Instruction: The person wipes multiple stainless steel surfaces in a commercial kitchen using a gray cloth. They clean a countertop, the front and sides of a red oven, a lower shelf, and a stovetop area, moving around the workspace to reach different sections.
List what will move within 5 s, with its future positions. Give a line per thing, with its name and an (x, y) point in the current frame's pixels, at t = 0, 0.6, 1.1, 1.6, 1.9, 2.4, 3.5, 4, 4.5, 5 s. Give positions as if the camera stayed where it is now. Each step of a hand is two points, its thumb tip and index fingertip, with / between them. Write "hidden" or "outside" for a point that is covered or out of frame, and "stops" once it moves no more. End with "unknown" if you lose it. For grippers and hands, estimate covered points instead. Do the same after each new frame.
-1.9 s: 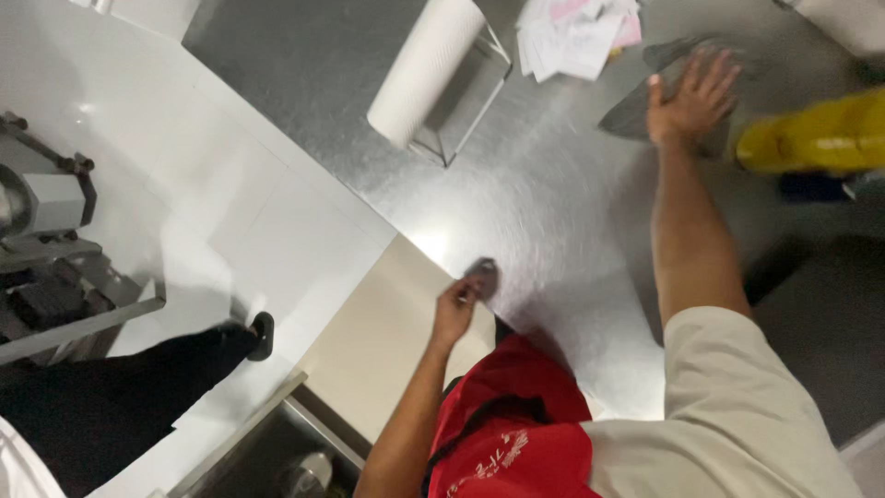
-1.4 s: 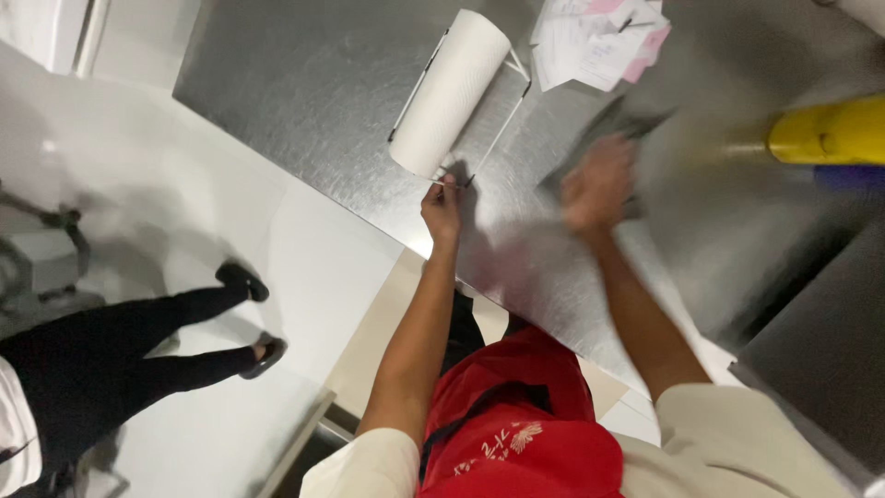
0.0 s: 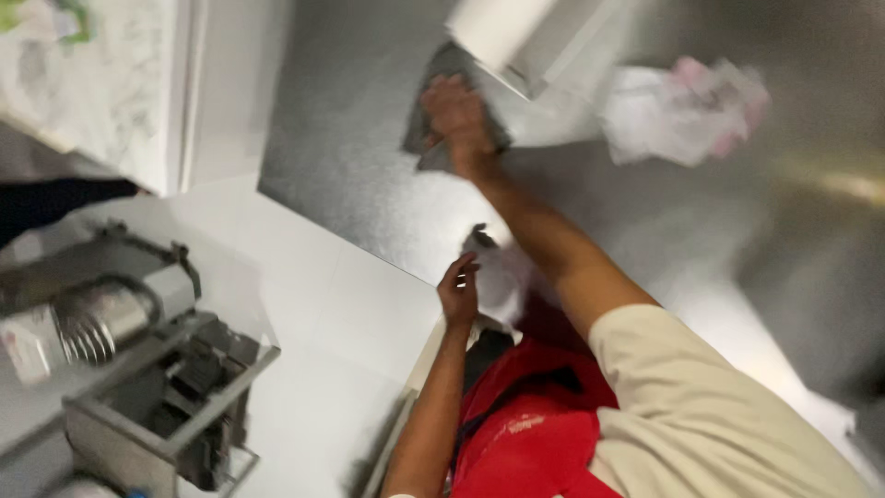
gray cloth: (454, 113) (713, 385) (571, 472) outside outside outside outside outside outside outside
left hand: (470, 268)/(472, 254) (561, 362)/(568, 355) (593, 461)/(597, 445) outside outside outside outside outside outside outside
right hand: (421, 156)/(416, 113) (704, 386)/(740, 377) (599, 481)/(596, 459) outside outside outside outside outside outside outside

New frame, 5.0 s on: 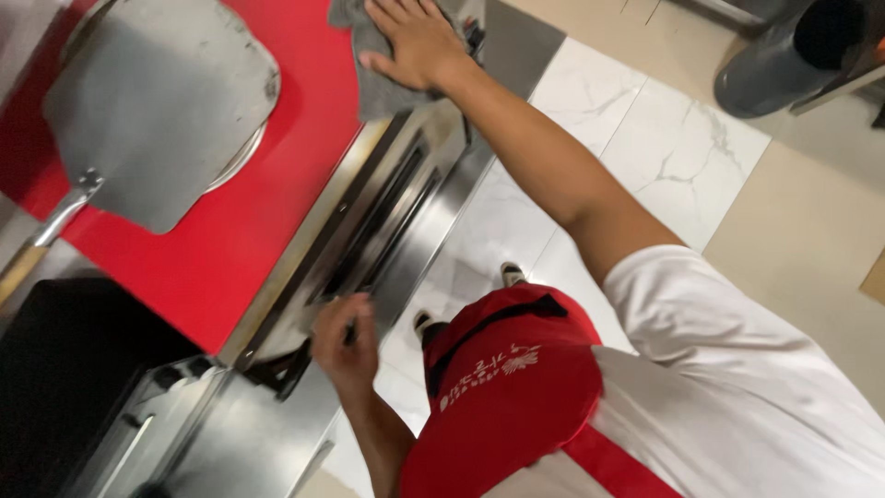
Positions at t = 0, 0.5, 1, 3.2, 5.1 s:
gray cloth: (391, 53) (385, 38) hidden hidden outside
left hand: (360, 309)/(357, 304) (437, 285)/(432, 275) (441, 328)/(432, 318) (520, 174)/(508, 169) (495, 30)/(481, 30)
right hand: (364, 65)/(368, 7) (355, 63)/(343, 9) unknown

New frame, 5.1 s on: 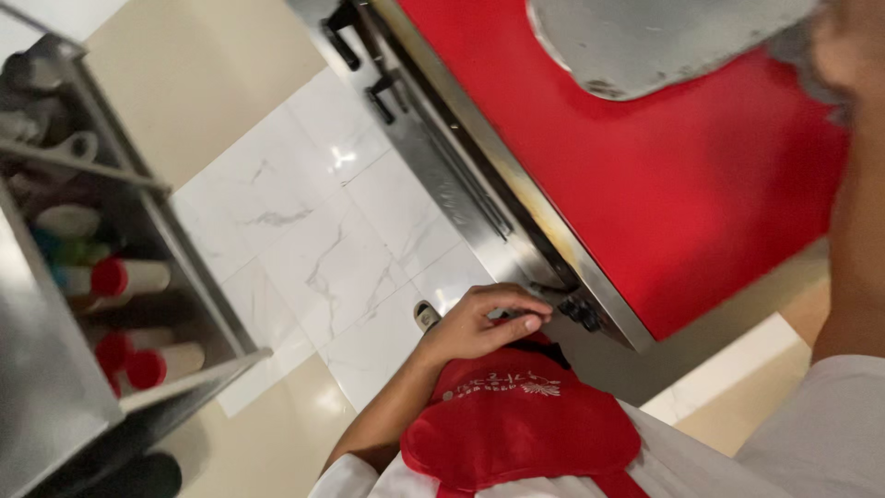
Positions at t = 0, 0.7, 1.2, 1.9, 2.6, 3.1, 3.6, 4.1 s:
gray cloth: (819, 58) (684, 262) (678, 279) (748, 231) (832, 108) outside (848, 174) (753, 188)
left hand: (535, 323)/(546, 312) (675, 312)/(694, 259) (659, 334)/(718, 285) (736, 262)/(786, 219) unknown
right hand: (829, 41)/(840, 53) (632, 289)/(651, 261) (561, 413)/(577, 394) outside (776, 496)/(776, 476) outside/(881, 395) outside outside

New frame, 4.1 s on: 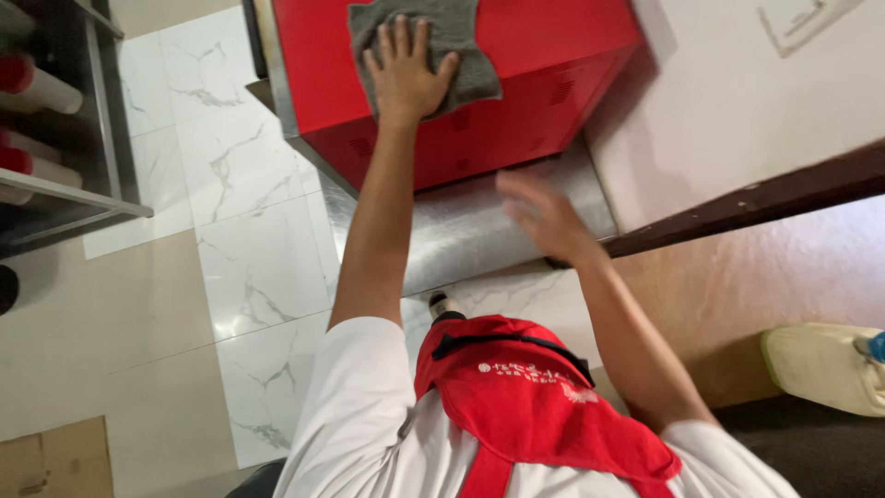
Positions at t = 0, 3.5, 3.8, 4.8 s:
gray cloth: (423, 55) hidden hidden outside
left hand: (453, 59)/(420, 19) (153, 110)/(168, 104) (151, 86)/(170, 81) outside

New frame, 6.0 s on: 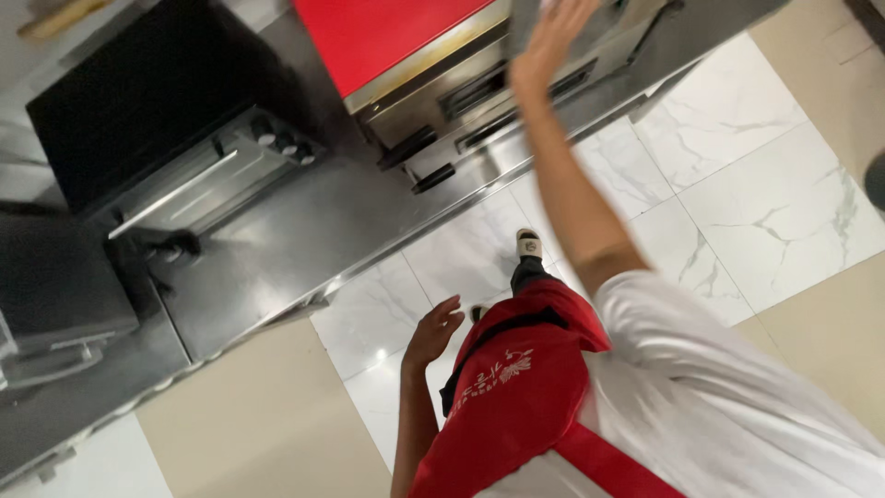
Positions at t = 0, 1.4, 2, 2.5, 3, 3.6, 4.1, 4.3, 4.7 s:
gray cloth: (560, 25) (536, 2) (432, 63) (414, 82) (423, 131) (430, 137) (505, 117) (462, 143) (615, 48)
left hand: (462, 312)/(457, 295) (477, 111)/(468, 95) (471, 159)/(466, 138) (457, 175)/(451, 166) (460, 149)/(444, 160) (459, 148)/(442, 162) (460, 153)/(444, 165) (460, 149)/(445, 162) (459, 144)/(447, 157)
right hand: (539, 9)/outside (525, 9)/outside (414, 81)/(408, 69) (418, 108)/(410, 72) (444, 134)/(452, 113) (462, 171)/(454, 159) (477, 175)/(475, 167) (487, 170)/(486, 163) (539, 103)/(546, 94)

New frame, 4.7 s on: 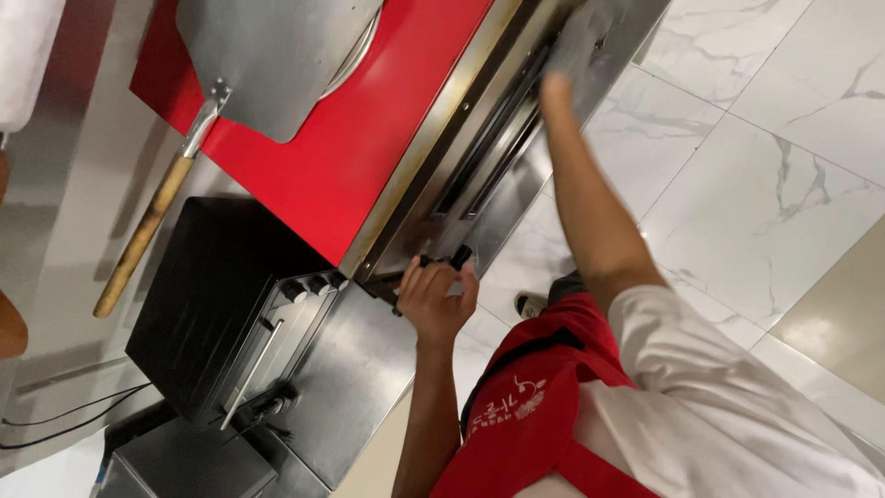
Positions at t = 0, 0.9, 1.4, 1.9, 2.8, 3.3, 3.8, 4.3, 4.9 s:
gray cloth: (581, 41) outside outside (590, 21) outside outside (589, 12) (541, 219) (500, 228)
left hand: (462, 260)/(457, 276) (447, 242)/(453, 262) (450, 235)/(456, 255) (450, 233)/(460, 254) (449, 226)/(457, 255) (449, 228)/(458, 257) (470, 217)/(465, 232) (517, 257)/(509, 237) (496, 231)/(497, 204)
right hand: (528, 133)/(531, 118) (530, 5)/outside (565, 7)/outside (435, 123)/(421, 89) outside (573, 4)/outside (523, 49)/(515, 43) (530, 229)/(518, 223) (523, 258)/(501, 252)

